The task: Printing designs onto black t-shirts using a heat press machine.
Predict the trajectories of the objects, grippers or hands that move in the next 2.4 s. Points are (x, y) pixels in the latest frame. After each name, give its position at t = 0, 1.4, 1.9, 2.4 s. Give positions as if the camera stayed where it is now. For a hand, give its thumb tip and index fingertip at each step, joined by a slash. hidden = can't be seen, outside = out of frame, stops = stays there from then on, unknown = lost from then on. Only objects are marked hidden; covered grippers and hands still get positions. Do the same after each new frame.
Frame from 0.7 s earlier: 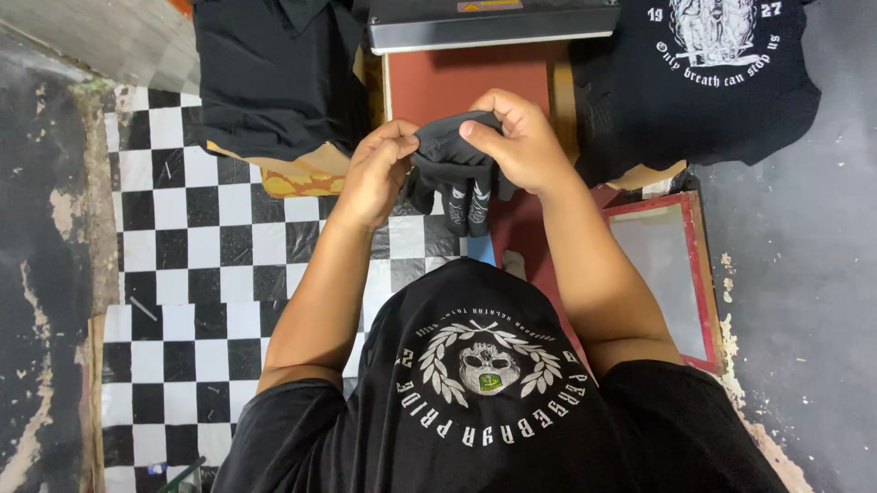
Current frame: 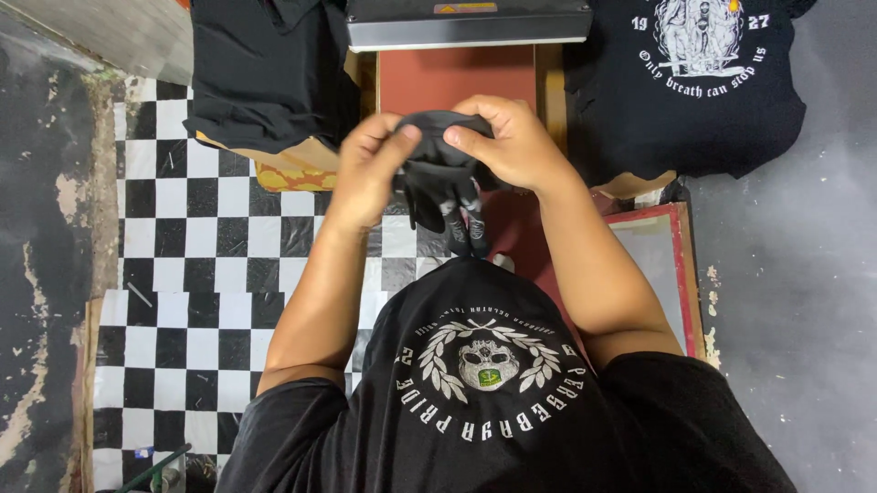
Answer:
left hand: (413, 134)/(416, 139) (393, 121)/(401, 135) (394, 122)/(402, 129) (383, 117)/(396, 130)
right hand: (451, 134)/(446, 128) (471, 121)/(460, 121) (473, 126)/(464, 128) (460, 124)/(452, 130)

